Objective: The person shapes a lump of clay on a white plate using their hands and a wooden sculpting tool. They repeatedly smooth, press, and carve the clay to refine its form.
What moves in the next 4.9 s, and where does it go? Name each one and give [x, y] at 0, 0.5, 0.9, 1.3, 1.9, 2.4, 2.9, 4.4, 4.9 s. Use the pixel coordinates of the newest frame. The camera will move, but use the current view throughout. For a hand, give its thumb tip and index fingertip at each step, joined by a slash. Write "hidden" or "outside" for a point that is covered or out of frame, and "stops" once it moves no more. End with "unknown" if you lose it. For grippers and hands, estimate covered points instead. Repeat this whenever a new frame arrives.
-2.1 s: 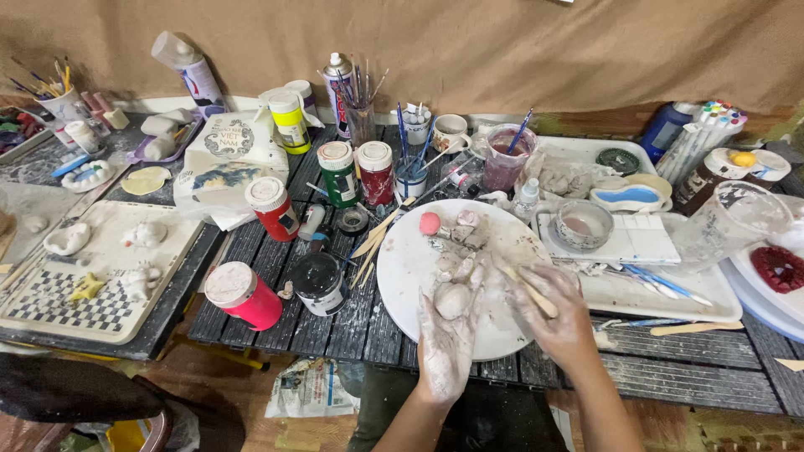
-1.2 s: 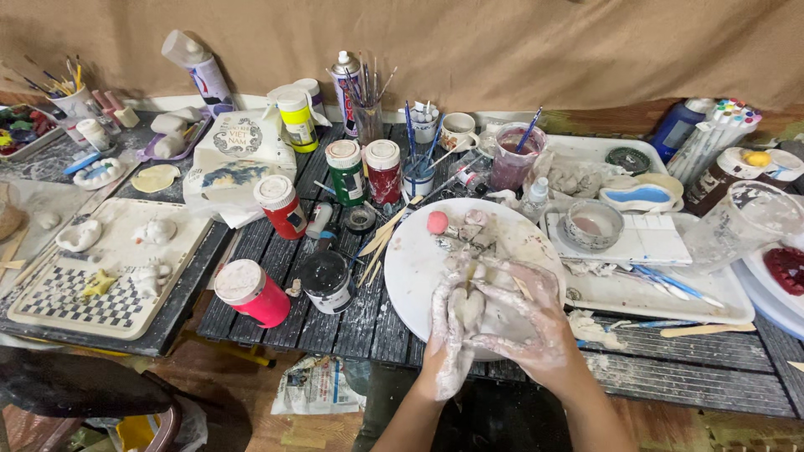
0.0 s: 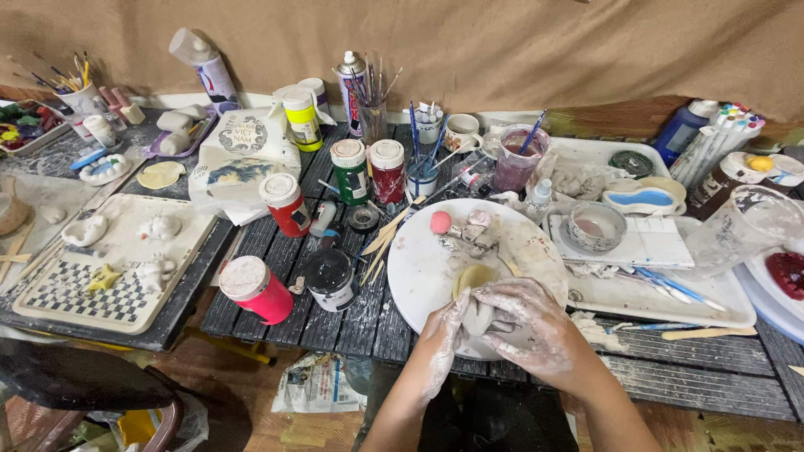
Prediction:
heart-shaped grey clay lump: [476, 316] [477, 318] [477, 313] [476, 312] [483, 313] [465, 299] [428, 286] [433, 304] [440, 312]
yellow sponge: [474, 279] [474, 279] [474, 279] [474, 279] [474, 279] [474, 279] [468, 282] [459, 301] [451, 309]
left hand: [462, 299]/[486, 304] [461, 298]/[489, 294] [459, 290]/[495, 295] [459, 297]/[487, 296] [459, 298]/[497, 298] [440, 289]/[475, 281] [402, 280]/[429, 265] [412, 285]/[448, 275] [421, 293]/[450, 275]
right hand: [488, 344]/[484, 294] [487, 341]/[484, 299] [484, 338]/[479, 288] [481, 334]/[482, 292] [484, 343]/[492, 291] [507, 326]/[520, 267] [474, 311]/[481, 265] [474, 314]/[458, 291] [473, 331]/[457, 307]

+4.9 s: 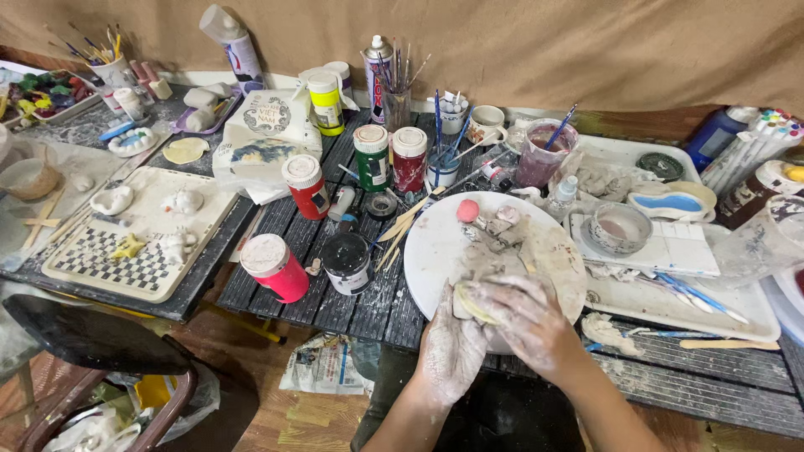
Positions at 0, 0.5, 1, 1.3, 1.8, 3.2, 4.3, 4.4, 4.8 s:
heart-shaped grey clay lump: [461, 305] [462, 302] [469, 298] [476, 299] [475, 296] [483, 306] stops
yellow sponge: [475, 303] [477, 311] [478, 326] [544, 310] [481, 330] [510, 310] [503, 300] [494, 298] [494, 295]
left hand: [443, 285]/[473, 270] [444, 287]/[477, 273] [446, 289]/[482, 275] [441, 293]/[473, 270] [454, 299]/[471, 273] [463, 297]/[485, 283] [471, 296]/[498, 283] stops
right hand: [494, 326]/[480, 301] [501, 342]/[480, 312] [503, 353]/[485, 331] [549, 331]/[546, 301] [509, 351]/[496, 331] [535, 338]/[527, 319] [524, 334]/[511, 307] [520, 338]/[503, 312] [523, 335]/[504, 310]

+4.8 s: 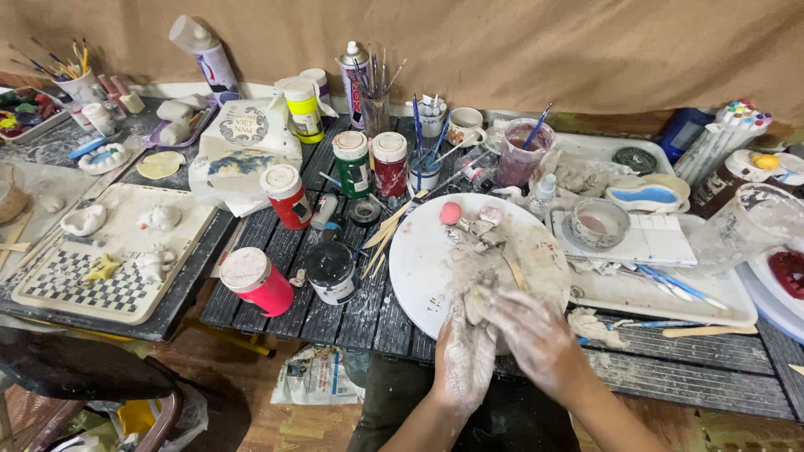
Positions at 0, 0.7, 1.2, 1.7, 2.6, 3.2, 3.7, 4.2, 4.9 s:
heart-shaped grey clay lump: [474, 308] [473, 306] [471, 304] [473, 307] [486, 306] [484, 302] [486, 297] [473, 304] [474, 304]
yellow sponge: [477, 296] [495, 306] [487, 302] [479, 304] [483, 319] [560, 322] [550, 307] [541, 307] [485, 325]
left hand: [454, 303]/[479, 283] [448, 301]/[476, 280] [447, 305]/[472, 283] [457, 302]/[483, 279] [470, 302]/[493, 290] [469, 312]/[475, 278] [484, 317]/[479, 272] [476, 333]/[455, 273] [470, 336]/[453, 291]
right hand: [508, 335]/[488, 311] [519, 346]/[513, 323] [510, 344]/[500, 329] [510, 350]/[497, 331] [522, 362]/[499, 343] [570, 346]/[571, 315] [556, 326]/[556, 299] [545, 326]/[545, 296] [512, 337]/[488, 318]

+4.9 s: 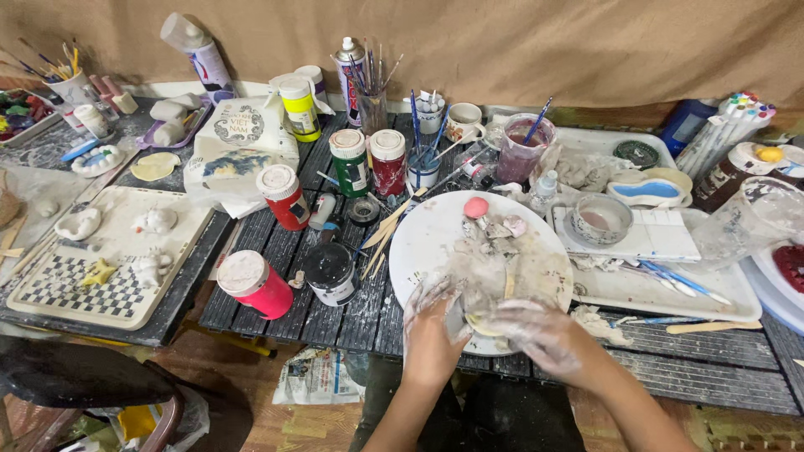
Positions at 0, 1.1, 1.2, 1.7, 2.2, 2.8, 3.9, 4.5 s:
yellow sponge: [486, 325] [488, 299] [481, 298] [479, 305] [497, 317] [510, 320] [520, 306] [528, 320]
right hand: [514, 337]/[489, 318] [523, 325]/[493, 302] [515, 327]/[482, 303] [516, 337]/[482, 313] [530, 351]/[499, 325] [543, 347]/[517, 319] [510, 306]/[513, 289] [522, 318]/[519, 304]

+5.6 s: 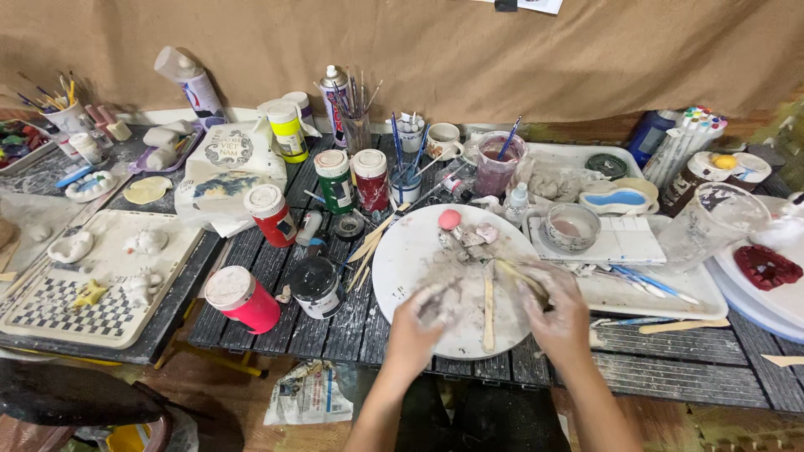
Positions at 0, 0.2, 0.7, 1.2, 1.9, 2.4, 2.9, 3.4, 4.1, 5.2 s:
heart-shaped grey clay lump: [440, 305] [451, 291] [470, 309] [472, 315] [476, 317] [477, 318] [466, 313] [438, 302] [433, 302] [445, 306]
left hand: [464, 311]/[455, 283] [432, 282]/[454, 272] [445, 303]/[470, 289] [449, 304]/[483, 306] [453, 304]/[485, 314] [454, 303]/[492, 320] [420, 313]/[426, 294] [412, 324]/[417, 299] [414, 344]/[408, 309] [435, 344]/[428, 311]
right hand: [518, 290]/[516, 268] [500, 309]/[501, 273] [469, 333]/[480, 283] [476, 340]/[475, 290] [476, 342]/[481, 295] [476, 347]/[479, 297] [470, 331]/[460, 297] [447, 324]/[440, 288] [451, 317]/[438, 295] [468, 318]/[458, 297]

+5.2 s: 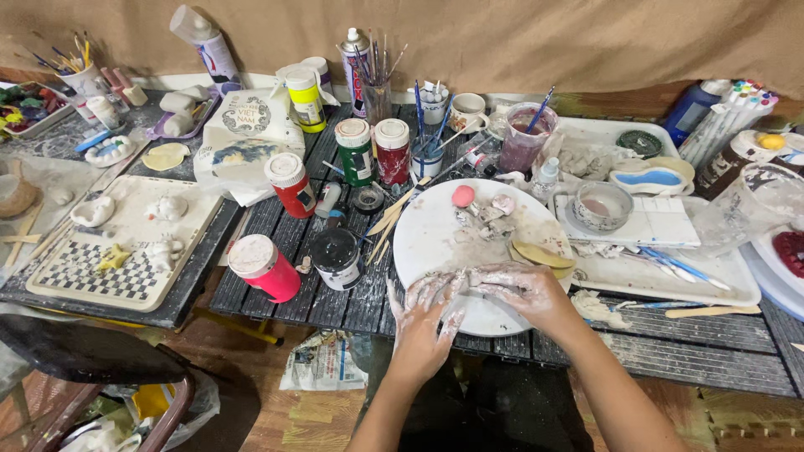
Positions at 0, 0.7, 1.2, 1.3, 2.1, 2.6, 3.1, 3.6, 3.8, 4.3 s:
heart-shaped grey clay lump: [467, 284] [473, 284] [475, 287] [476, 286] [480, 285] [484, 283] [482, 283] [479, 282] [481, 284] [486, 286]
left hand: [456, 321]/[449, 288] [463, 321]/[460, 291] [461, 327]/[452, 286] [465, 324]/[450, 287] [457, 319]/[450, 289] [469, 302]/[473, 276] [464, 302]/[469, 277] [462, 303]/[462, 274] [461, 304]/[462, 280] [466, 305]/[465, 280]
right hand: [491, 296]/[482, 275] [494, 299]/[491, 278] [499, 307]/[492, 273] [498, 311]/[493, 268] [505, 314]/[496, 273] [507, 316]/[499, 279] [505, 315]/[496, 278] [504, 312]/[498, 276] [501, 319]/[496, 271] [500, 312]/[500, 263]

